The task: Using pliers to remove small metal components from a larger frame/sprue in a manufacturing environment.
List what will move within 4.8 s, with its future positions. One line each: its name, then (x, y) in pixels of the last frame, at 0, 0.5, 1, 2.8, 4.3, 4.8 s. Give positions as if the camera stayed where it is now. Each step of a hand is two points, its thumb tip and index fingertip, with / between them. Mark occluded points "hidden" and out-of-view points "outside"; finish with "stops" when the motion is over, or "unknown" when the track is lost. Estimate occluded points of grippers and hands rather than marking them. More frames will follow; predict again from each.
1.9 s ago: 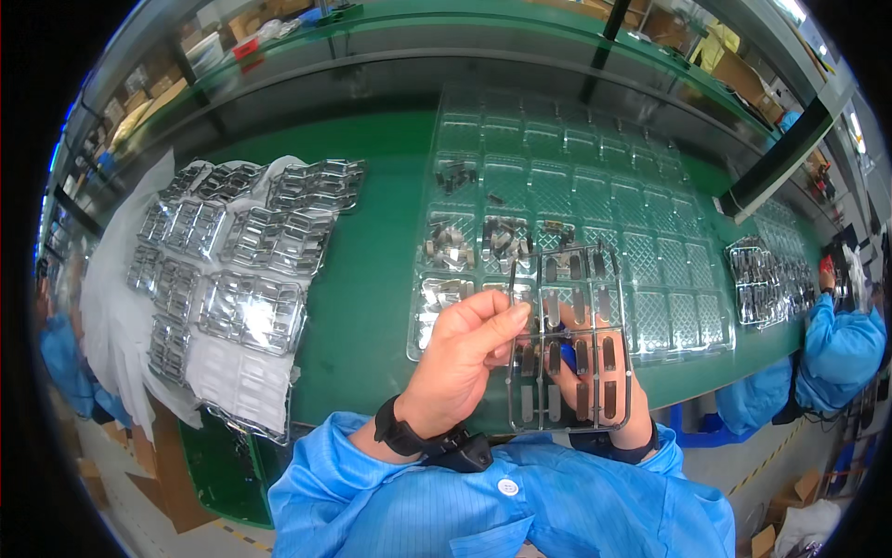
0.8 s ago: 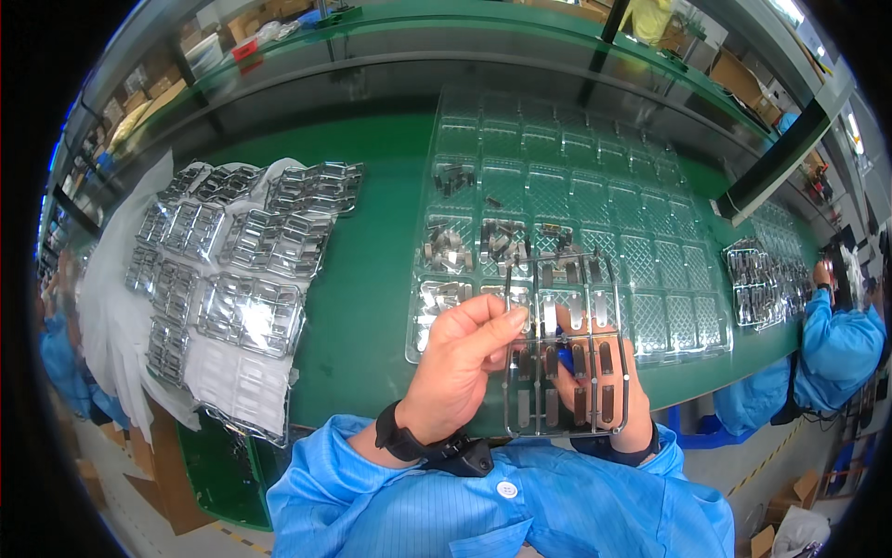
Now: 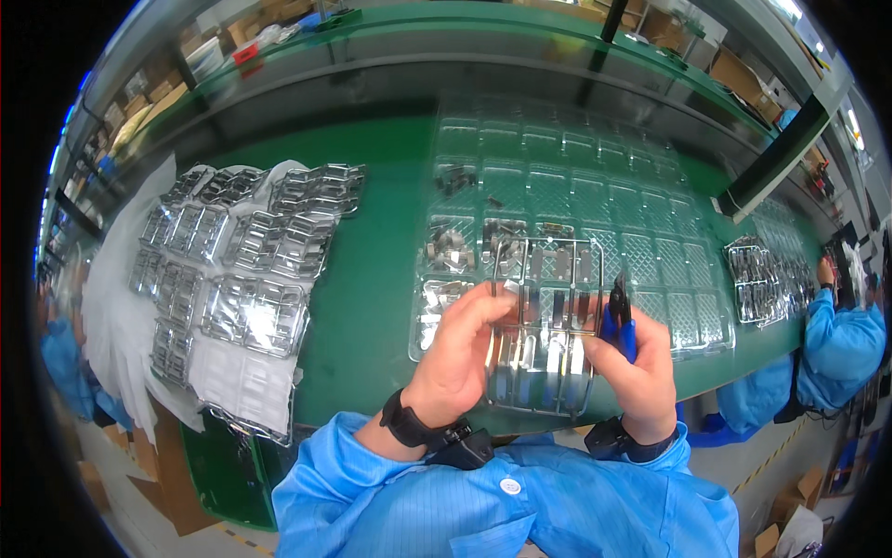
chrome sprue frame with small metal parts: (545, 328) (566, 318) (568, 304) (569, 302) (567, 304) (535, 281)
blue-handled cutting pliers: (619, 321) (644, 309) (638, 298) (575, 364) (571, 363) (659, 306)
left hand: (501, 294)/(520, 293) (489, 283)/(506, 299) (525, 316)/(528, 324) (526, 317)/(524, 331) (521, 323)/(519, 333) (502, 303)/(499, 316)
right hand: (590, 342)/(581, 308) (616, 327)/(607, 299) (613, 317)/(606, 295) (556, 368)/(560, 319) (553, 366)/(555, 315) (626, 316)/(635, 272)

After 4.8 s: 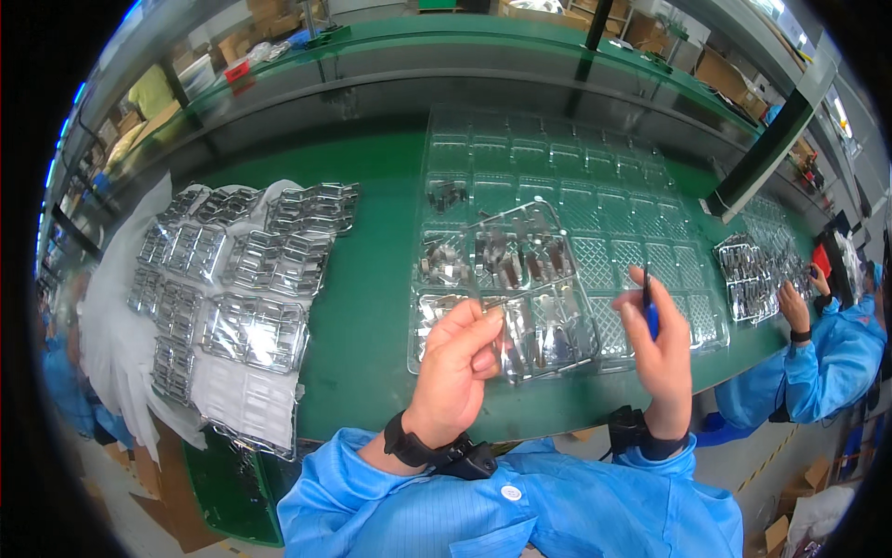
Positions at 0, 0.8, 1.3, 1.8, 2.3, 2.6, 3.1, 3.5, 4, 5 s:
chrome sprue frame with small metal parts: (527, 292) (569, 288) (552, 284) (563, 289) (564, 291) (562, 292) (568, 294) (543, 296) (622, 272) (542, 349)
blue-handled cutting pliers: (649, 310) (645, 301) (592, 357) (565, 376) (569, 376) (567, 376) (634, 297) (628, 299) (689, 293) (623, 365)
small cut metal pieces: hidden (492, 342) hidden hidden hidden hidden hidden (508, 350) (482, 316) hidden
left hand: (496, 314)/(493, 327) (497, 291)/(531, 308) (517, 311)/(522, 329) (524, 318)/(522, 337) (527, 318)/(521, 343) (525, 318)/(520, 342) (528, 332)/(528, 344) (495, 303)/(527, 326) (466, 276)/(497, 273) (503, 295)/(511, 292)
right hand: (618, 321)/(624, 278) (611, 309)/(617, 273) (572, 357)/(584, 312) (543, 372)/(551, 324) (544, 377)/(550, 325) (546, 374)/(550, 326) (613, 303)/(609, 269) (597, 306)/(597, 267) (670, 283)/(667, 258) (589, 370)/(591, 327)

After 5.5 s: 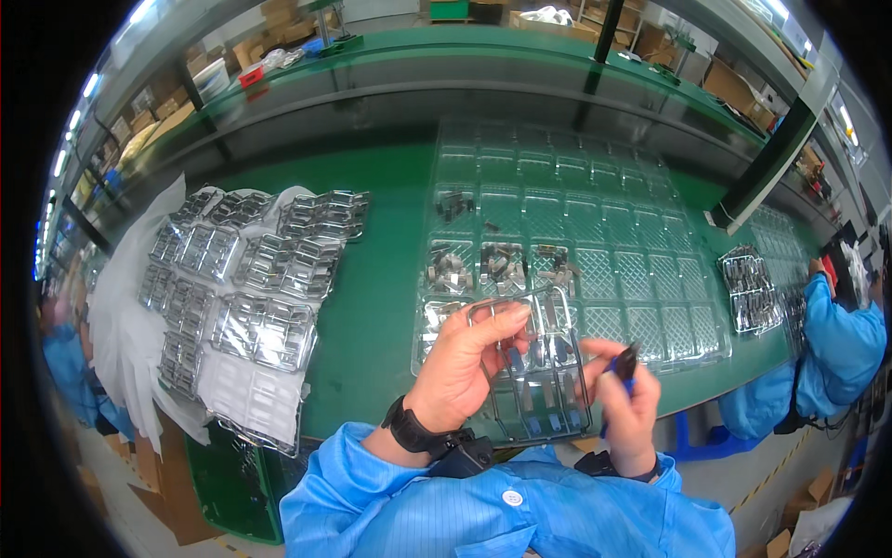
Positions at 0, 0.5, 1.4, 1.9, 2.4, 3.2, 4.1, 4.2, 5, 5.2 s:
chrome sprue frame with small metal parts: (532, 367) (543, 384) (546, 391) (544, 392) (543, 388) (537, 377) (536, 353) stops
blue-handled cutting pliers: (622, 374) (581, 369) (579, 374) (575, 378) (575, 377) (597, 346) (578, 366) (578, 367) (572, 371) (577, 380)
left hand: (520, 312)/(527, 308) (537, 326)/(542, 323) (543, 332)/(550, 325) (543, 333)/(551, 324) (545, 334)/(551, 327) (528, 322)/(532, 322) stops
right hand: (594, 375)/(598, 339) (557, 369)/(567, 317) (558, 370)/(564, 317) (557, 373)/(561, 321) (558, 379)/(560, 320) (590, 349)/(592, 303) (563, 368)/(567, 325) (562, 369)/(566, 325) (557, 379)/(549, 342) (550, 395)/(535, 385)

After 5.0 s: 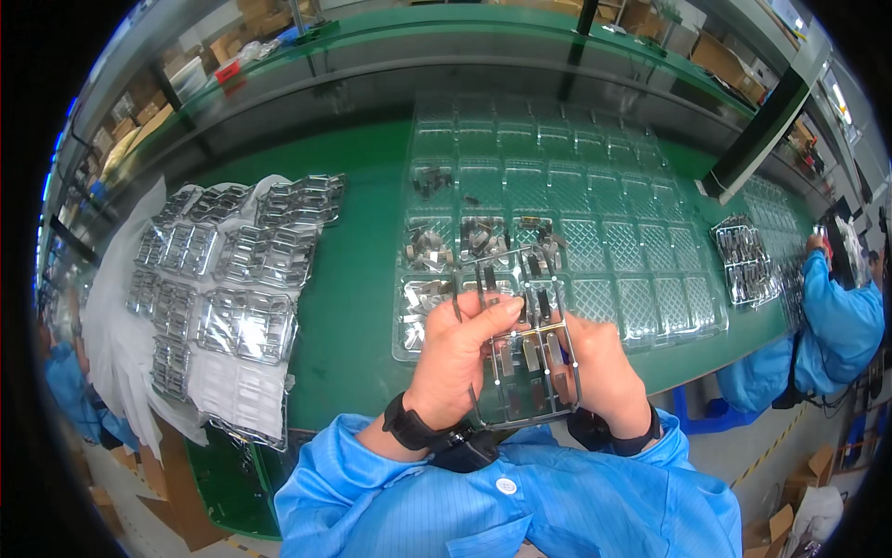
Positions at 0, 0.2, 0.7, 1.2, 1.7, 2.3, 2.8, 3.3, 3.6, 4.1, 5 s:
chrome sprue frame with small metal parts: (517, 332) (521, 331) (518, 337) (523, 296) (518, 298) (519, 302) (495, 289) (517, 290) (520, 278) (510, 288) (513, 288)
blue-handled cutting pliers: (562, 349) (566, 358) (589, 319) (609, 303) (569, 353) (570, 361) (585, 338) (607, 306) (614, 296) (560, 364) (599, 314)
left hand: (512, 305)/(517, 303) (511, 301)/(514, 300) (503, 296)/(525, 291) (526, 313)/(531, 317) (520, 316)/(525, 319) (522, 321)/(526, 323) (497, 314)/(501, 307) (510, 312)/(534, 311) (526, 332)/(527, 321) (511, 319)/(514, 322) (519, 318)/(523, 318)
right hand: (546, 357)/(536, 319) (538, 375)/(522, 365) (557, 326)/(550, 308) (574, 304)/(576, 287) (548, 353)/(541, 316) (544, 368)/(536, 346) (566, 335)/(565, 321) (574, 310)/(564, 295) (579, 296)/(571, 280) (539, 359)/(540, 325) (567, 319)/(568, 280)

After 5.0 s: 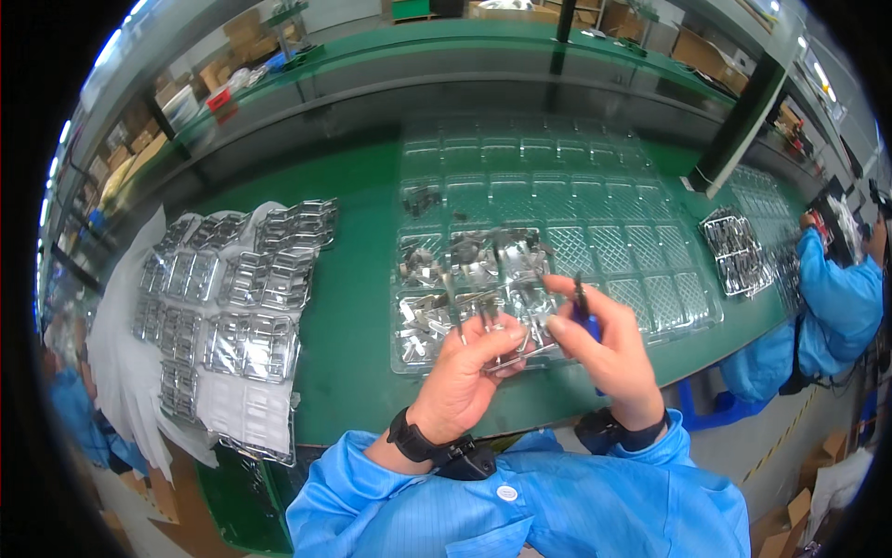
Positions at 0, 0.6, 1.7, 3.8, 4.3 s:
chrome sprue frame with small metal parts: (502, 297) (522, 290) (604, 280) (555, 367) (572, 377)
blue-handled cutting pliers: (587, 317) (620, 303) (700, 297) (616, 343) (564, 345)
left hand: (509, 326)/(513, 325) (461, 271)/(500, 294) (510, 278)/(527, 265) (503, 324)/(505, 325) (522, 320)/(526, 328)
right hand: (555, 323)/(554, 286) (588, 307)/(583, 275) (672, 301)/(669, 277) (591, 351)/(579, 336) (547, 355)/(557, 311)

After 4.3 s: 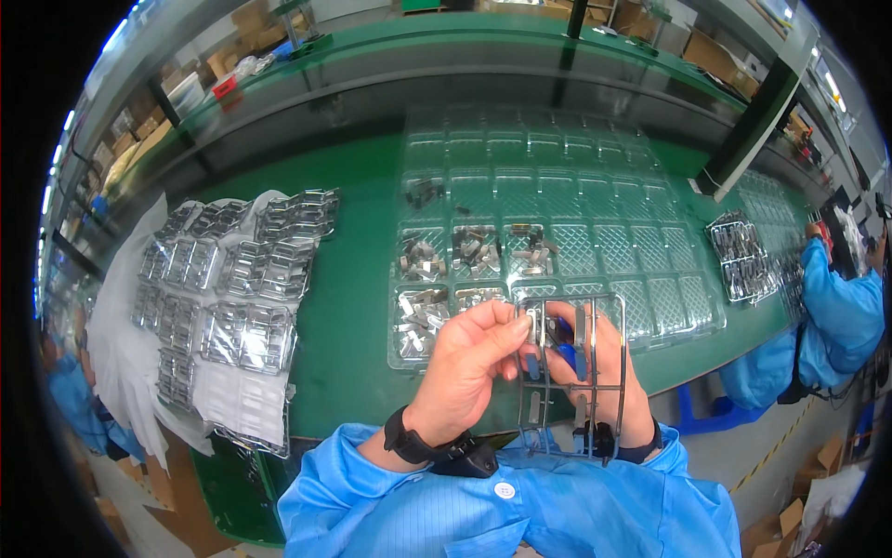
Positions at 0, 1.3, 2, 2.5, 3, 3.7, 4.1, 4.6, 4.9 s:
chrome sprue frame with small metal parts: (570, 379) (557, 380) (561, 345) (557, 353) (553, 341) (555, 320) (542, 307) (548, 312) (548, 315)
blue-handled cutting pliers: (563, 345) (621, 330) (564, 362) (557, 363) (629, 318) (629, 301) (560, 367) stops
left hand: (520, 319)/(524, 327) (508, 320)/(511, 313) (506, 320)/(508, 336) (508, 327)/(511, 340) (499, 320)/(503, 328) (523, 335)/(519, 351) (499, 323)/(507, 339) (508, 330)/(514, 340) (508, 331)/(514, 344)
right hand: (545, 355)/(557, 311) (590, 349)/(582, 319) (555, 367)/(560, 329) (544, 376)/(547, 329) (602, 333)/(598, 301) (599, 312)/(596, 278) (545, 376)/(552, 329) stops

